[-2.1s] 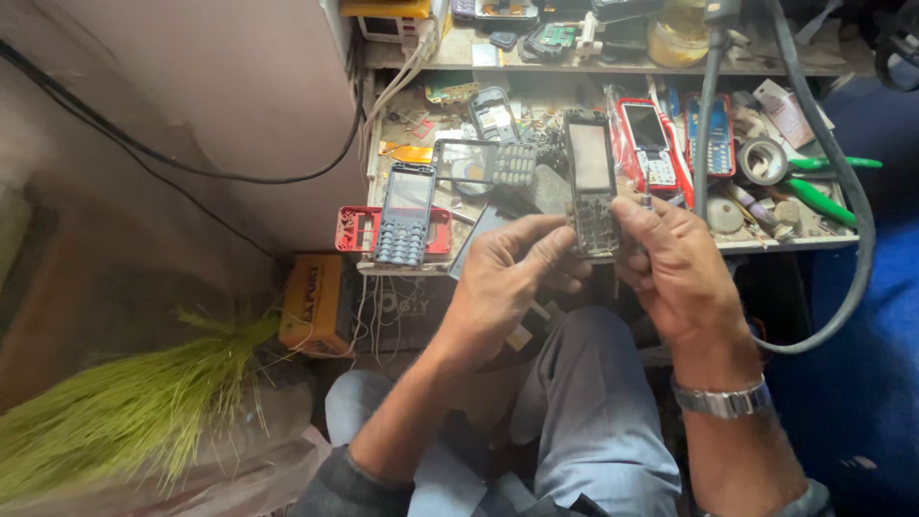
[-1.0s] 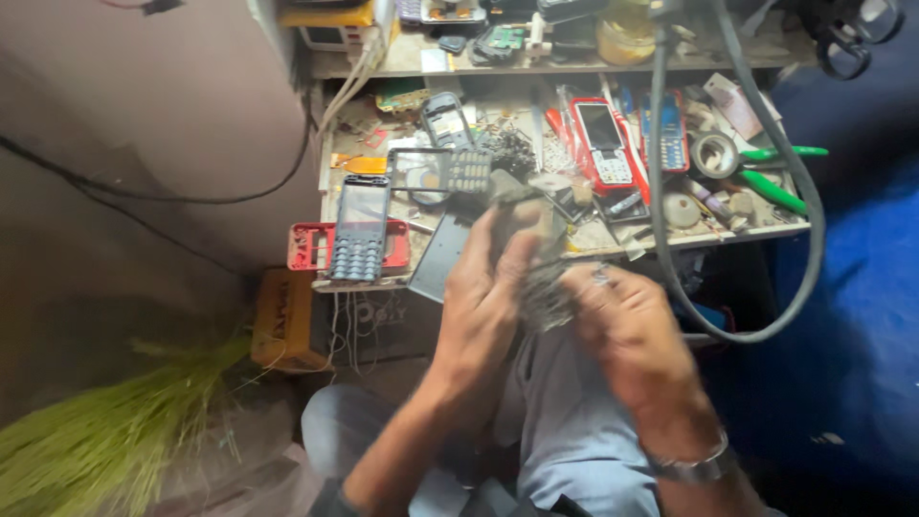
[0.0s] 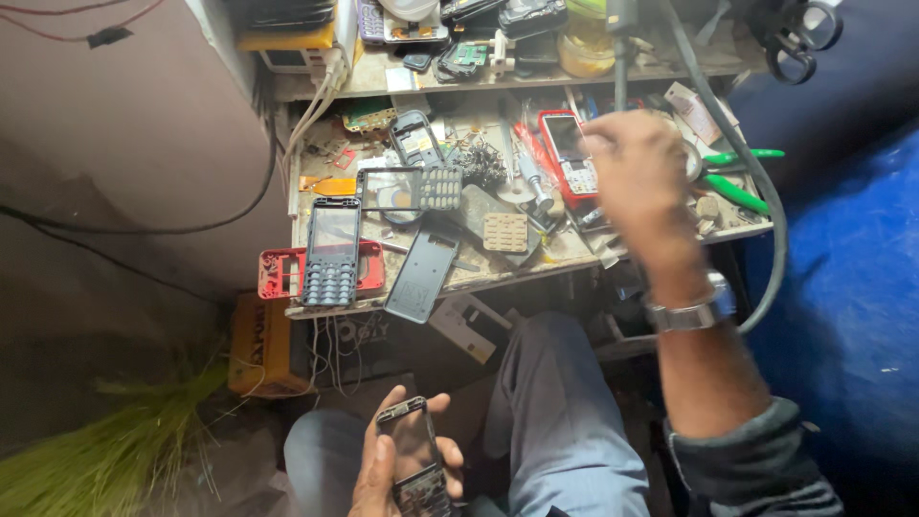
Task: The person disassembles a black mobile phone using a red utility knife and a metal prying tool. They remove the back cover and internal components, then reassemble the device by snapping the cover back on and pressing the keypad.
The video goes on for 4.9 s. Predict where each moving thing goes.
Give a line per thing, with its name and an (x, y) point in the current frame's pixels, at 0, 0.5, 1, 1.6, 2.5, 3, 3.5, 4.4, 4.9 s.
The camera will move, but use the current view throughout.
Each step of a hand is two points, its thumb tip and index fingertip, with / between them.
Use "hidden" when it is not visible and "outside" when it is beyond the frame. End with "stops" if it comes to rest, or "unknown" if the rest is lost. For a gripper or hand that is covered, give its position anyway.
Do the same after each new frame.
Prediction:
worn black phone front frame without keys: (415, 462) (437, 458) (433, 462) (443, 454) (488, 432) (500, 484) (501, 486) (502, 495) (503, 498)
red utility knife: (533, 152) (533, 152) (549, 174) (657, 170) (608, 438) (583, 432) (579, 435) (567, 469) (560, 405)
small metal earpiece grille: (401, 409) (422, 402) (421, 405) (431, 398) (473, 379) (505, 421) (505, 425) (497, 428) (503, 437)
left hand: (376, 437)/(398, 390) (400, 433)/(420, 385) (399, 434)/(420, 389) (423, 426)/(431, 379) (523, 420)/(484, 364) (469, 431)/(503, 395) (474, 436)/(501, 398) (478, 442)/(498, 408) (481, 447)/(498, 411)
right hand: (586, 140)/(587, 132) (562, 212)/(584, 201) (585, 209)/(599, 206) (710, 186)/(715, 188) (575, 429)/(556, 400) (554, 428)/(536, 403) (545, 430)/(524, 416) (520, 448)/(510, 428) (535, 422)/(520, 415)

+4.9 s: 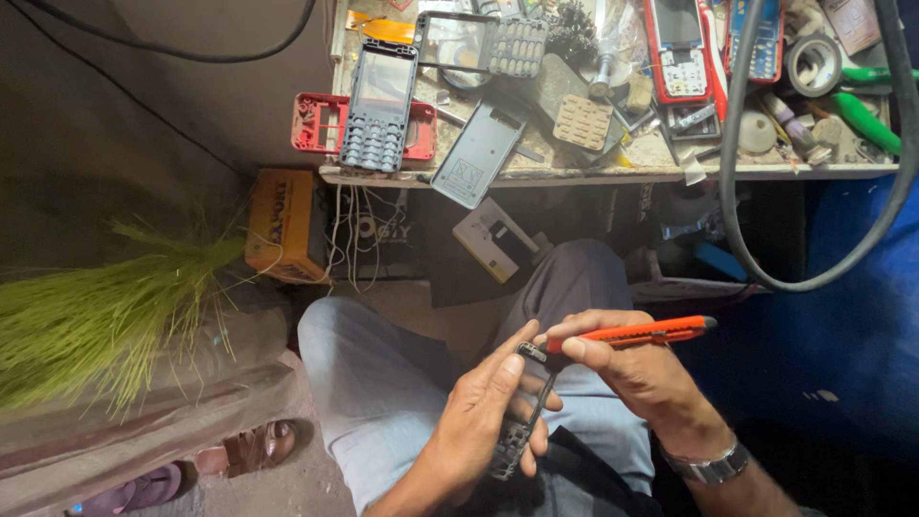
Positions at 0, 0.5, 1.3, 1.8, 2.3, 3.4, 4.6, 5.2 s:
worn black phone front frame without keys: (523, 409) (518, 403) (519, 396) (521, 397) (523, 402) (562, 165) (450, 58) (450, 58)
red utility knife: (632, 335) (634, 346) (631, 363) (613, 329) (621, 344) (645, 127) (625, 30) (671, 51)
small metal earpiece grille: (534, 352) (530, 347) (525, 352) (529, 355) (524, 349) (427, 358) (461, 353) (518, 348)
left hand: (512, 357)/(532, 325) (507, 356)/(526, 320) (514, 365)/(527, 330) (515, 366)/(539, 336) (526, 375)/(522, 358) (421, 366)/(412, 356) (456, 358)/(443, 353) (510, 370)/(520, 349)
right hand: (571, 345)/(555, 335) (579, 347)/(559, 333) (559, 366)/(541, 347) (568, 351)/(546, 344) (563, 366)/(548, 350) (592, 159)/(591, 198) (620, 61)/(648, 18) (531, 347)/(514, 343)

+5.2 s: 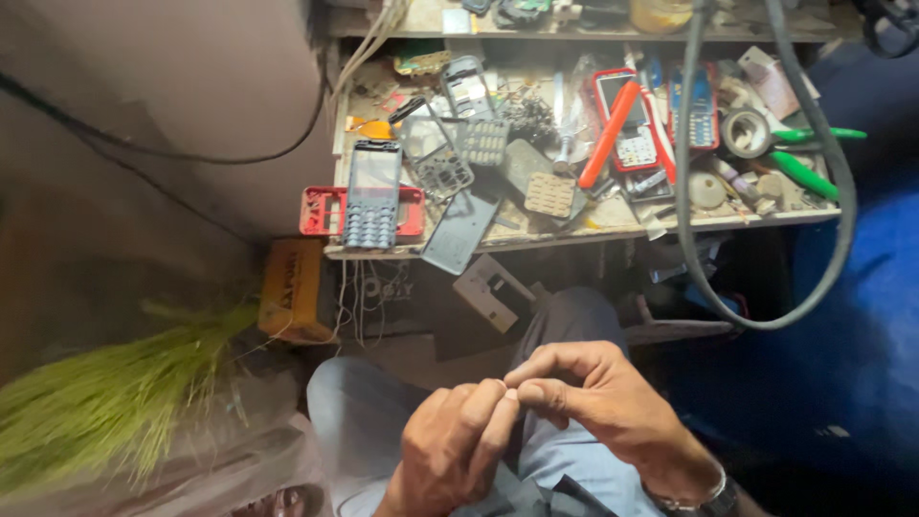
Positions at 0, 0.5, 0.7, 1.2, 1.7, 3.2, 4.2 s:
red utility knife: (609, 136) (609, 136) (629, 106) (615, 93) hidden (610, 141) (610, 141)
black phone front cover with keypad: (373, 194) (373, 194) (373, 194) (373, 194) (373, 194) (438, 336) (496, 422)
small metal earpiece grille: (511, 391) hidden hidden hidden hidden hidden (521, 370)
left hand: (505, 411)/(510, 390) (612, 245)/(609, 211) (616, 127)/(624, 95) (622, 127)/(623, 108) (642, 110)/(634, 108) (459, 371)/(399, 303) (508, 450)/(466, 394)
right hand: (524, 389)/(509, 387) (633, 357)/(617, 353) (676, 336)/(659, 340) (698, 173)/(683, 168) (636, 182)/(693, 171) (637, 336)/(624, 324) (531, 388)/(530, 372)

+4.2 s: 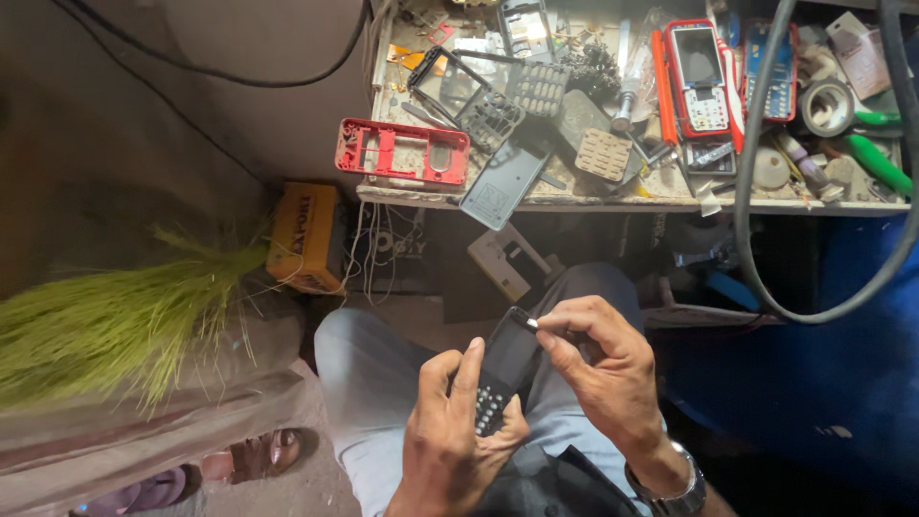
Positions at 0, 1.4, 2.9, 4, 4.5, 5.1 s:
black phone front cover with keypad: (500, 373) (503, 375) (498, 384) (497, 382) (490, 383) (456, 390)
small metal earpiece grille: (531, 325) (524, 321) (508, 328) (512, 329) (507, 330) (460, 339)
left hand: (508, 402)/(472, 342) (512, 404)/(474, 344) (516, 410)/(471, 344) (512, 407)/(471, 349) (504, 403)/(463, 347) (480, 416)/(460, 355)
right hand: (540, 344)/(541, 328) (529, 329)/(517, 321) (518, 343)/(516, 325) (521, 328)/(513, 332) (520, 333)/(508, 332) (694, 157)/(705, 148)

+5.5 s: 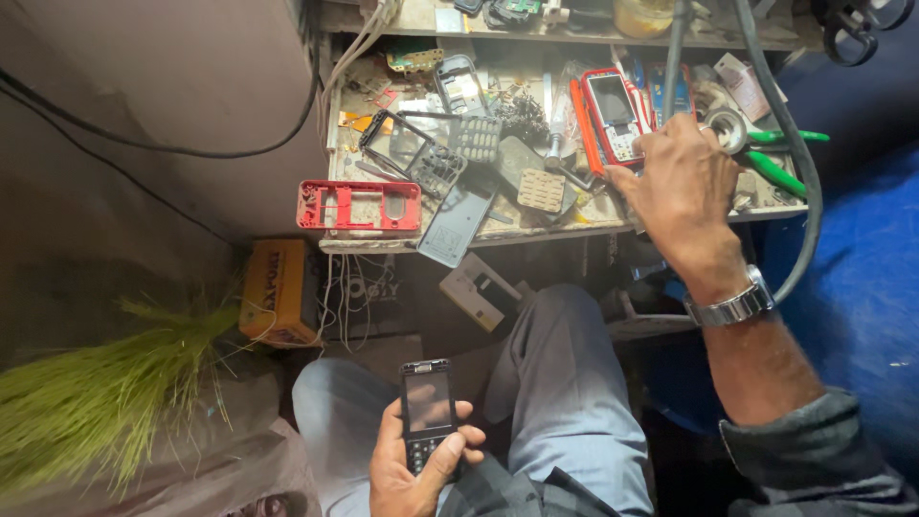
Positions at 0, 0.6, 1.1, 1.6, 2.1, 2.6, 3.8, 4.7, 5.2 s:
black phone front cover with keypad: (429, 418) (429, 417) (422, 376) (467, 239) (468, 329) (467, 401) (505, 483) (420, 426) (421, 419)
red phone body with screen and white key board: (615, 116) (610, 119) (611, 120) (561, 255) (550, 367) (596, 512) (652, 466) outside (626, 455)
small metal earpiece grille: (424, 368) (427, 366) (413, 327) (458, 191) (464, 281) (465, 349) (487, 412) (405, 366) (396, 368)
left hand: (456, 436)/(434, 395) (456, 434)/(431, 392) (455, 396)/(429, 358) (512, 248)/(476, 219) (504, 345)/(488, 316) (429, 388)/(474, 370) (438, 484)/(503, 412) (365, 409)/(417, 365) (376, 411)/(405, 358)
right hand: (608, 177)/(636, 148) (617, 163)/(649, 161) (634, 160)/(651, 154) (606, 291)/(611, 270) (580, 385)/(541, 345) outside/(610, 507) (684, 462)/(628, 450) (732, 511)/(665, 481) (661, 457)/(608, 431)

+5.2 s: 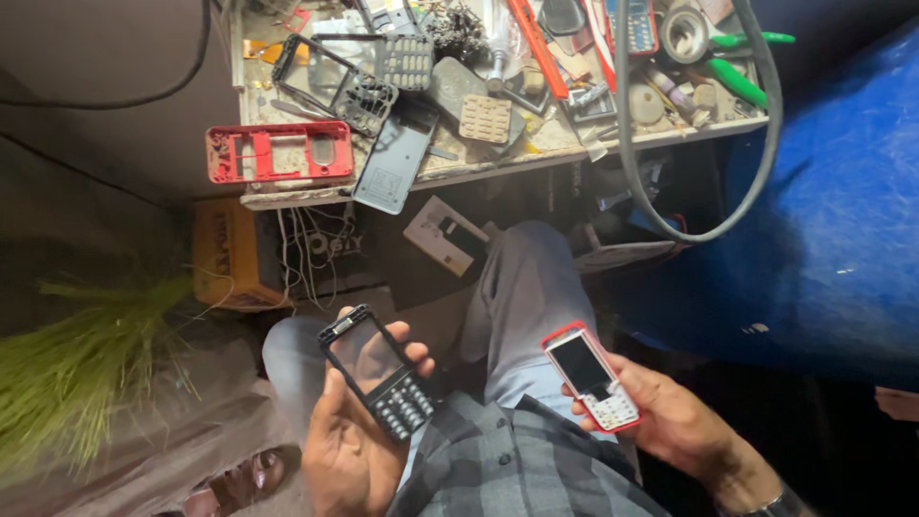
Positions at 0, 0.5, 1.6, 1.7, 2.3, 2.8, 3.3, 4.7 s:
black phone front cover with keypad: (378, 372) (377, 376) (378, 382) (378, 382) (382, 381) (379, 390) (465, 371) hidden
red phone body with screen and white key board: (590, 376) (625, 460) (549, 437) (563, 439) (599, 345) (597, 385) (533, 335) (534, 328)
small metal earpiece grille: (343, 325) (338, 329) (330, 342) (331, 343) (334, 339) (329, 346) (419, 330) hidden
left hand: (326, 370)/(353, 313) (328, 377)/(341, 315) (327, 397)/(324, 321) (332, 401)/(325, 322) (334, 396)/(327, 320) (328, 397)/(323, 322) (435, 383)/(413, 307) (467, 301)/(473, 268)
right hand: (629, 373)/(577, 357) (668, 464)/(627, 448) (572, 454)/(539, 432) (599, 465)/(564, 440) (643, 333)/(584, 327) (656, 376)/(573, 353) (559, 384)/(542, 327) (528, 350)/(534, 335)

